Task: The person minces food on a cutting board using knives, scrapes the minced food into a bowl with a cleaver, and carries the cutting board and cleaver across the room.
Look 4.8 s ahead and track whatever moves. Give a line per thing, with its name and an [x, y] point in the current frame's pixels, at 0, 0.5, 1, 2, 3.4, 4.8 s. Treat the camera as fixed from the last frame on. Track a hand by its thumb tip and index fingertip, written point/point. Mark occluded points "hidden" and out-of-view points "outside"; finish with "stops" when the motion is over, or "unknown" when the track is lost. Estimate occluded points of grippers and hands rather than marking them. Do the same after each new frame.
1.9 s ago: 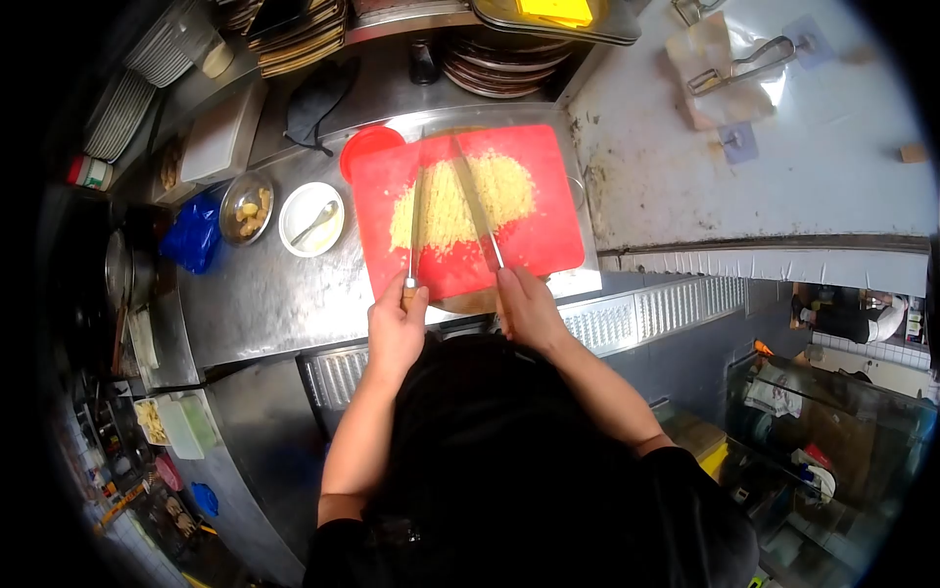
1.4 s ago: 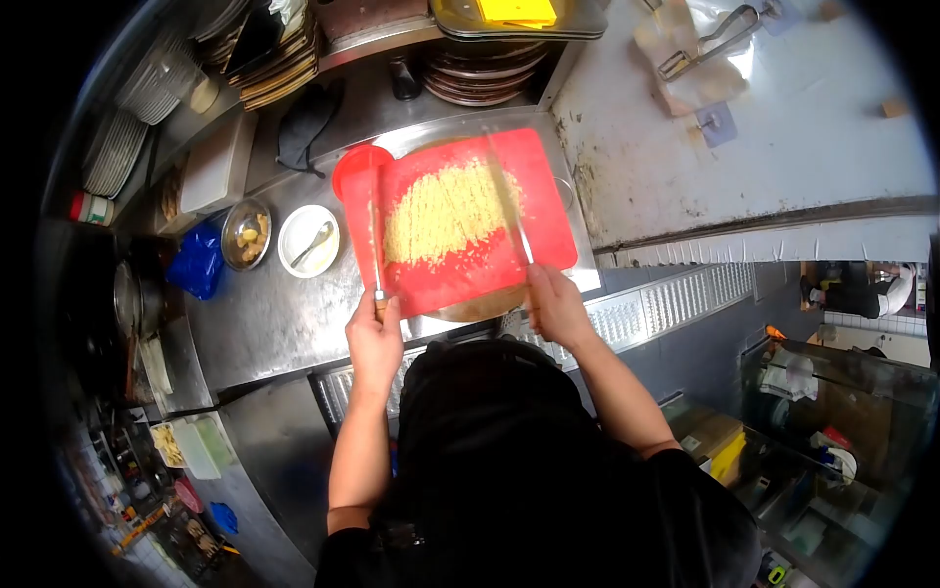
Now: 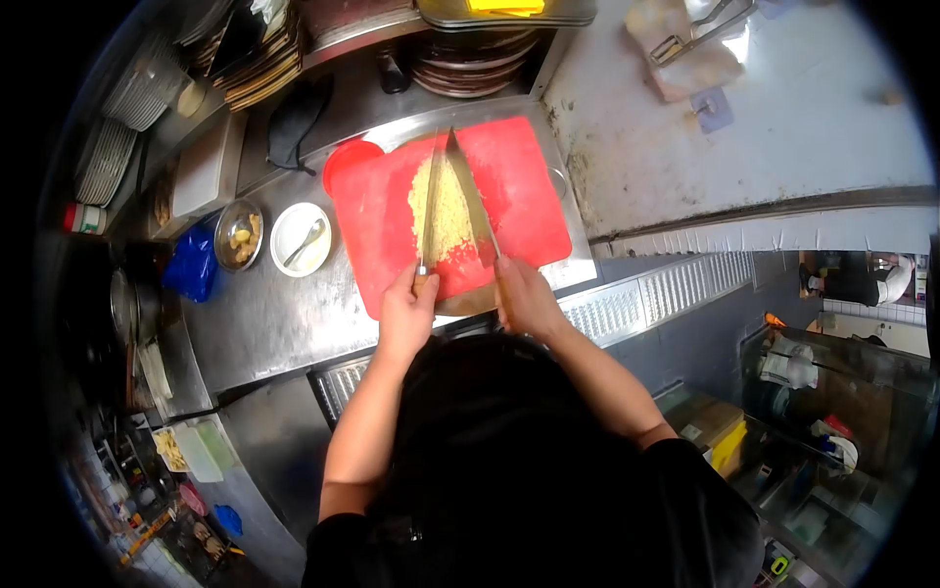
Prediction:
narrow wooden-handled cleaver: [429, 215] [446, 220] [442, 215] [408, 219] [466, 238] [467, 215]
broad wooden-handled cleaver: [474, 204] [492, 201] [488, 201] [476, 206] [565, 176] [508, 204]
left hand: [434, 279]/[424, 264] [445, 289]/[431, 270] [442, 282]/[432, 267] [408, 290]/[403, 275] [419, 296]/[423, 273] [464, 276]/[460, 260]
right hand: [503, 256]/[499, 288] [513, 264]/[502, 285] [508, 266]/[500, 289] [505, 268]/[502, 296] [586, 238]/[574, 267] [523, 261]/[510, 280]

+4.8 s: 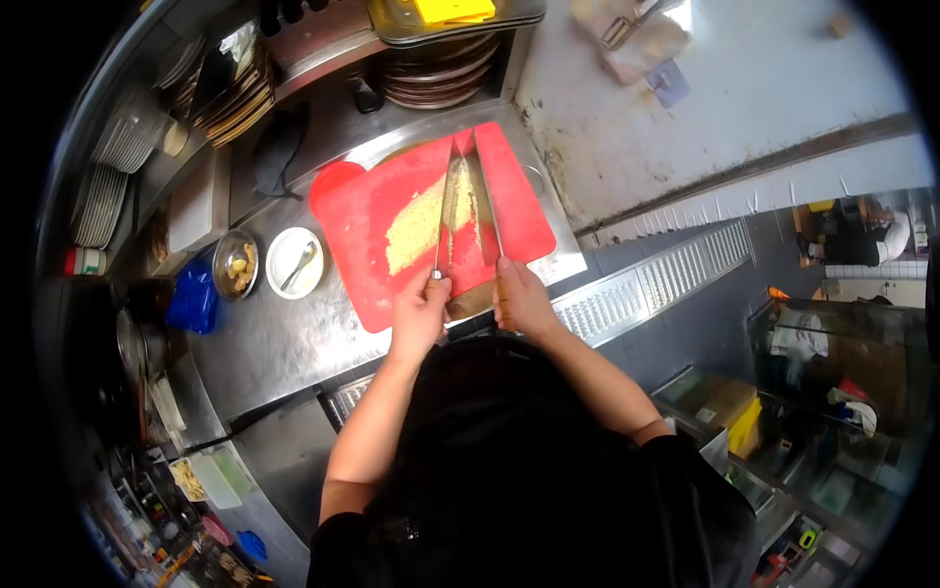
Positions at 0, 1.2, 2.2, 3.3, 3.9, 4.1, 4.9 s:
narrow wooden-handled cleaver: [445, 220] [453, 220] [443, 219] [430, 222] [421, 224] [417, 224] [408, 230]
broad wooden-handled cleaver: [483, 206] [493, 207] [478, 208] [467, 210] [461, 208] [455, 213] [443, 219]
left hand: [448, 280]/[443, 265] [455, 281]/[445, 270] [442, 282]/[434, 270] [434, 288]/[426, 277] [425, 286]/[416, 275] [423, 289]/[416, 279] [414, 292]/[404, 280]
right hand: [504, 259]/[495, 279] [510, 266]/[501, 286] [499, 269]/[492, 290] [493, 265]/[489, 289] [487, 270]/[483, 294] [483, 271]/[482, 298] [471, 275]/[471, 299]

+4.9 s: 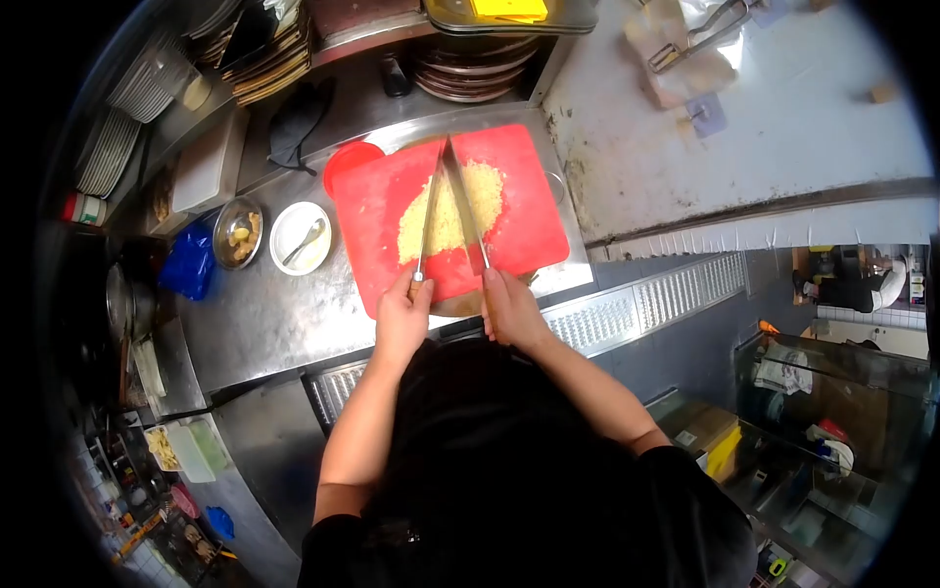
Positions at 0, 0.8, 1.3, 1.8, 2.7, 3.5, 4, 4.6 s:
narrow wooden-handled cleaver: [429, 219] [418, 222] [405, 227] [397, 230] [414, 231] [436, 229] [424, 230] [406, 232]
broad wooden-handled cleaver: [467, 213] [458, 216] [446, 217] [437, 221] [451, 212] [482, 206] [481, 205] [473, 205]
left hand: [427, 283]/[417, 269] [418, 288]/[408, 276] [408, 289]/[401, 276] [401, 292]/[394, 283] [419, 293]/[411, 283] [433, 293]/[424, 281] [424, 294]/[415, 282] [410, 297]/[402, 285]
right hand: [489, 273]/[484, 297] [481, 273]/[479, 299] [474, 272]/[471, 298] [466, 274]/[461, 296] [476, 271]/[472, 295] [502, 259]/[495, 289] stops

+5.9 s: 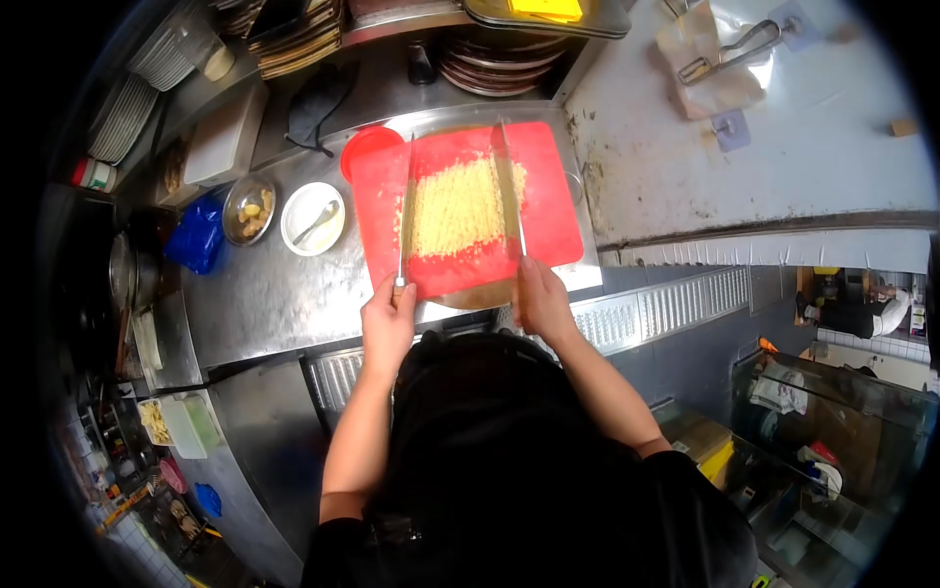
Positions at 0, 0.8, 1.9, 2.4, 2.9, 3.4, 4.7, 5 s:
narrow wooden-handled cleaver: [405, 220] [478, 215] [452, 220] [430, 222] [431, 219] [452, 219] [438, 221] [432, 224]
broad wooden-handled cleaver: [510, 198] [531, 202] [504, 196] [491, 200] [476, 204] [500, 204] [493, 201] [500, 198]
left hand: [409, 289]/[402, 279] [469, 278]/[459, 262] [443, 283]/[433, 268] [428, 283]/[419, 270] [427, 288]/[420, 277] [446, 282]/[436, 270] [431, 285]/[422, 273] [426, 291]/[416, 275]
right hand: [528, 258]/[516, 282] [542, 259]/[529, 278] [522, 262]/[510, 285] [507, 266]/[501, 288] [497, 266]/[493, 292] [516, 263]/[508, 288] [512, 263]/[504, 287] [533, 251]/[511, 275]

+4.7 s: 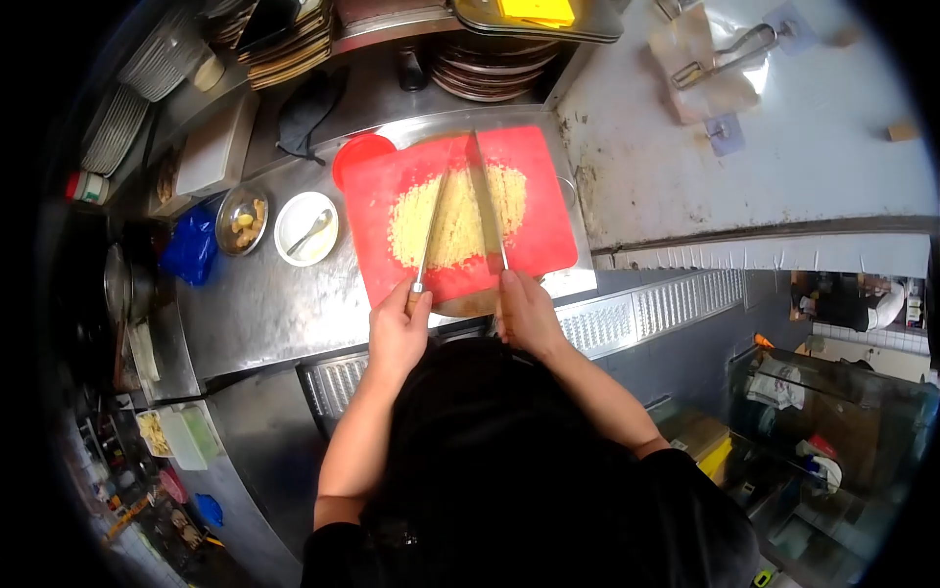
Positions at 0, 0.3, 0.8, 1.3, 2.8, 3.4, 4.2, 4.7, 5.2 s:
narrow wooden-handled cleaver: [432, 231] [426, 234] [491, 269] [449, 215] [505, 252] [443, 229] [461, 227] [455, 223] [377, 284]
broad wooden-handled cleaver: [486, 210] [494, 206] [543, 179] [543, 220] [512, 211] [586, 238] [443, 289] [459, 269] [498, 236]
left hand: [426, 295]/[417, 283] [421, 302]/[411, 285] [434, 339]/[436, 311] [423, 290]/[417, 266] [456, 330]/[456, 302] [410, 300]/[400, 284] [412, 303]/[411, 297] [400, 312]/[395, 295] [342, 366]/[335, 345]
right hand: [507, 271]/[499, 295] [527, 259]/[506, 283] [582, 246]/[550, 262] [595, 281]/[566, 303] [566, 302]/[563, 272] [623, 340]/[631, 308] [531, 361]/[520, 323] [538, 347]/[531, 311] [565, 320]/[561, 288]

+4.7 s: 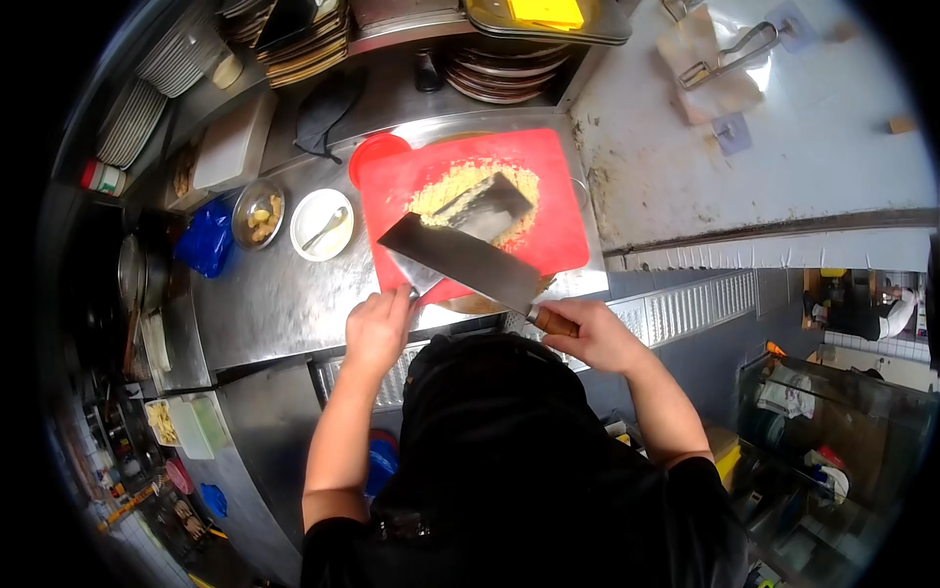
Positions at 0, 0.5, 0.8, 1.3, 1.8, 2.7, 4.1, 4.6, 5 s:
narrow wooden-handled cleaver: [467, 220] [390, 279] [365, 228] [419, 182] [428, 195] [493, 272] [400, 246] [372, 250] [361, 255]
broad wooden-handled cleaver: [470, 265] [509, 233] [507, 232] [457, 259] [455, 251] [516, 243] outside outside hidden
left hand: [412, 306]/[408, 289] [353, 358]/[346, 337] [363, 317]/[352, 301] [400, 240]/[414, 237] [393, 273]/[415, 272] [440, 355]/[432, 328] [382, 334]/[391, 323] [361, 345]/[369, 336] [354, 343]/[359, 328]
right hand: [547, 343]/[540, 307] [574, 317]/[570, 285] [579, 323]/[577, 287] [537, 345]/[533, 304] [535, 334]/[528, 293] [577, 319]/[575, 290] outside outside outside

